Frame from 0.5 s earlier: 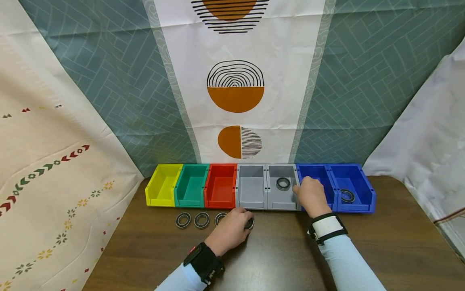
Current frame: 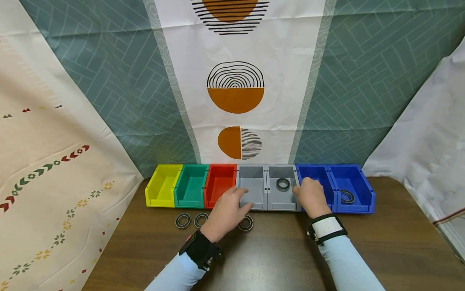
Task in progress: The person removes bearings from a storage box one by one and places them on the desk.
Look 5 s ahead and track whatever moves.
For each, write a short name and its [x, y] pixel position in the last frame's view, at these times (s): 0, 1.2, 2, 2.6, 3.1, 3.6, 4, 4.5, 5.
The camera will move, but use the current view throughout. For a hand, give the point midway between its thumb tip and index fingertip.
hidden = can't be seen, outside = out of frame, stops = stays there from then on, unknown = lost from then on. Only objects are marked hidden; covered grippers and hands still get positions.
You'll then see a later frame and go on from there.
black and steel ball bearing: [283, 184] [283, 184] hidden hidden [281, 182] [278, 187] [275, 191] [277, 185] [274, 196]
left hand: [248, 199] [235, 188] stops
right hand: [296, 191] [295, 192] [269, 178] [273, 185] [273, 188] [274, 193] [272, 193] [271, 186] [267, 195]

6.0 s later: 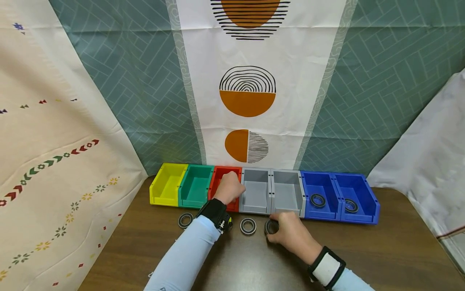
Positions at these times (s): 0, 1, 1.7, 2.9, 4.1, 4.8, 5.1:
black and steel ball bearing: [318, 200] [318, 200] hidden [317, 197] [314, 199] [318, 192] [317, 190]
right hand: [267, 228] [267, 227] [285, 184] [309, 192] [310, 202] [313, 191] [312, 188]

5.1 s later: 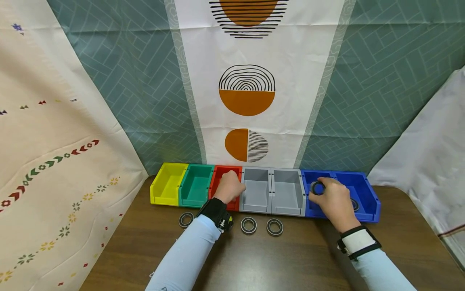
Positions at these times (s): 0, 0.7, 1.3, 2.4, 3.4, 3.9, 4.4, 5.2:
black and steel ball bearing: [318, 188] [309, 198] [302, 216] [301, 227] stops
black and steel ball bearing: [353, 205] [353, 205] [353, 205] [353, 205] [353, 205] hidden hidden [349, 196]
right hand: [313, 187] [301, 197] [297, 216] [295, 229] [308, 191] [338, 180] [344, 192] [348, 202]

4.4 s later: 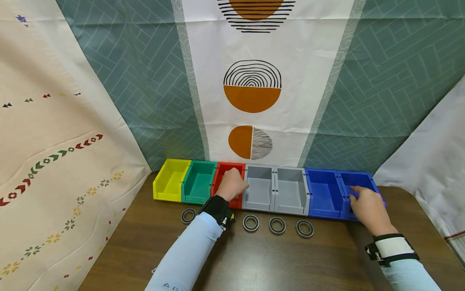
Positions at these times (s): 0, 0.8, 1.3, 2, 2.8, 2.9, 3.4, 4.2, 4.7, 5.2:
black and steel ball bearing: hidden [354, 196] [354, 198] [356, 199] [365, 186] [363, 186] [346, 191] [333, 217] [331, 224] [333, 229]
right hand: [349, 192] [353, 202] [353, 204] [355, 201] [360, 187] [357, 185] [340, 190] [326, 216] [325, 225] [328, 230]

